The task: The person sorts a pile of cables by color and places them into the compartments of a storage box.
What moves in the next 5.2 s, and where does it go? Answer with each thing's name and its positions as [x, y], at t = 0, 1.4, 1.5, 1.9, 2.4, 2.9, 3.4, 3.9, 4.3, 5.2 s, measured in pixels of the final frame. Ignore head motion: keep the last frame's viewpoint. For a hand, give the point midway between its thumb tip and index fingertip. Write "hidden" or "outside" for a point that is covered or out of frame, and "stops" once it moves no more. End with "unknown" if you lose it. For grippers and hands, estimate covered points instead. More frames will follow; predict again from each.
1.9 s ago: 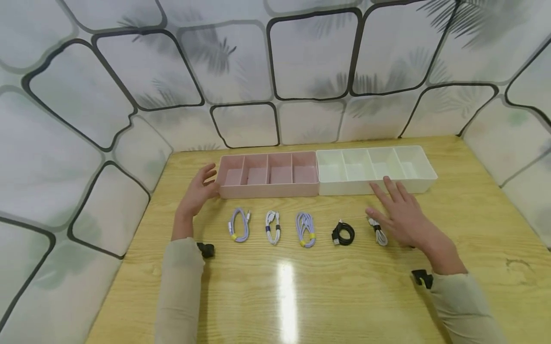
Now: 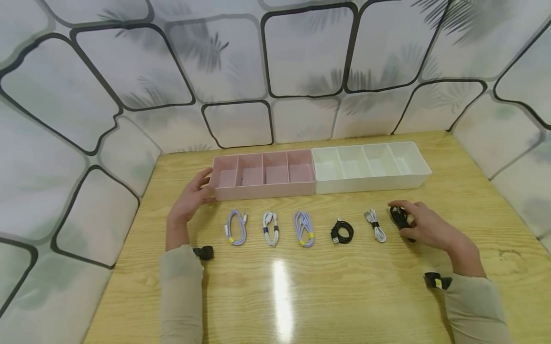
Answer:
black bundled cable: [401, 220] [358, 198] [352, 195] [325, 189] [294, 182] [270, 181] [255, 180] [242, 179] [234, 173] [220, 172]
right hand: [394, 217] [355, 190] [349, 188] [322, 180] [291, 173] [268, 171] [255, 172] [243, 171] [236, 169] [221, 173]

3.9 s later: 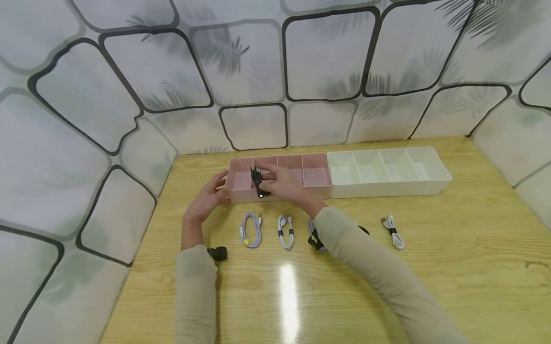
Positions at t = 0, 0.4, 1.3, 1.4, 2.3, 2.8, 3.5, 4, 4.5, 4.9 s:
black bundled cable: [258, 182] [251, 175] [237, 174] [235, 175] stops
right hand: [259, 174] [252, 171] [237, 174] [236, 176] [233, 161] [235, 161] [241, 154] [256, 155] [286, 159] [327, 162]

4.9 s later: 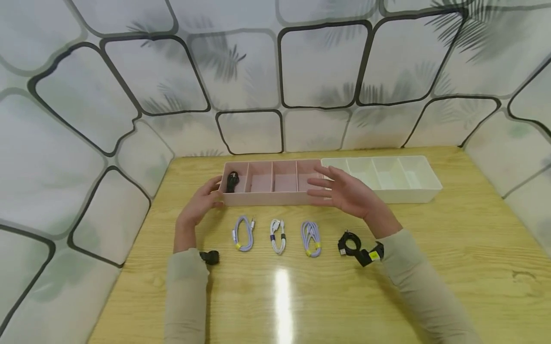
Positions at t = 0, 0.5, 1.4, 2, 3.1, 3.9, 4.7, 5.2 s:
right hand: [320, 168] [354, 171] [375, 185] [384, 202] [382, 228] [353, 235] [350, 236] [348, 233]

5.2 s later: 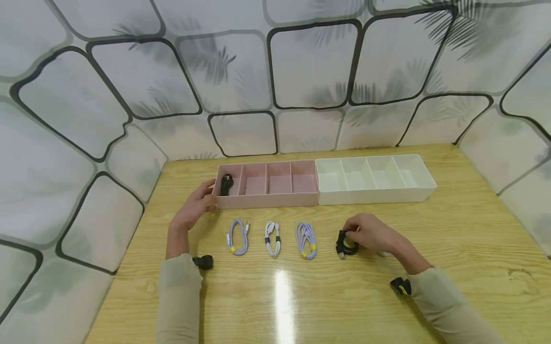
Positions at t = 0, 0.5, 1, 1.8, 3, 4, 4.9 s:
black coiled cable: [347, 243] [343, 236] [338, 218] [325, 205] [294, 189] [263, 179] [251, 181]
right hand: [343, 233] [342, 227] [340, 211] [327, 197] [295, 183] [266, 173] [251, 179]

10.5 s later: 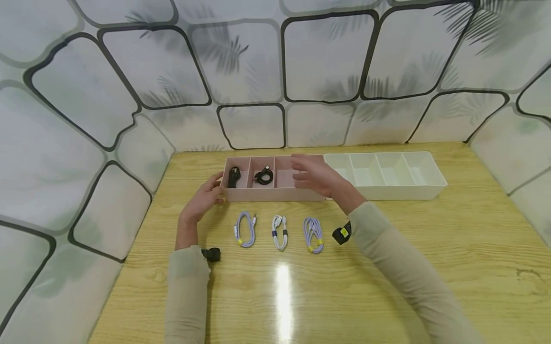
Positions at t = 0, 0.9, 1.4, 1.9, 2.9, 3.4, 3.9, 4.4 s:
right hand: [292, 157] [315, 179] [312, 190] [312, 201] [314, 222] stops

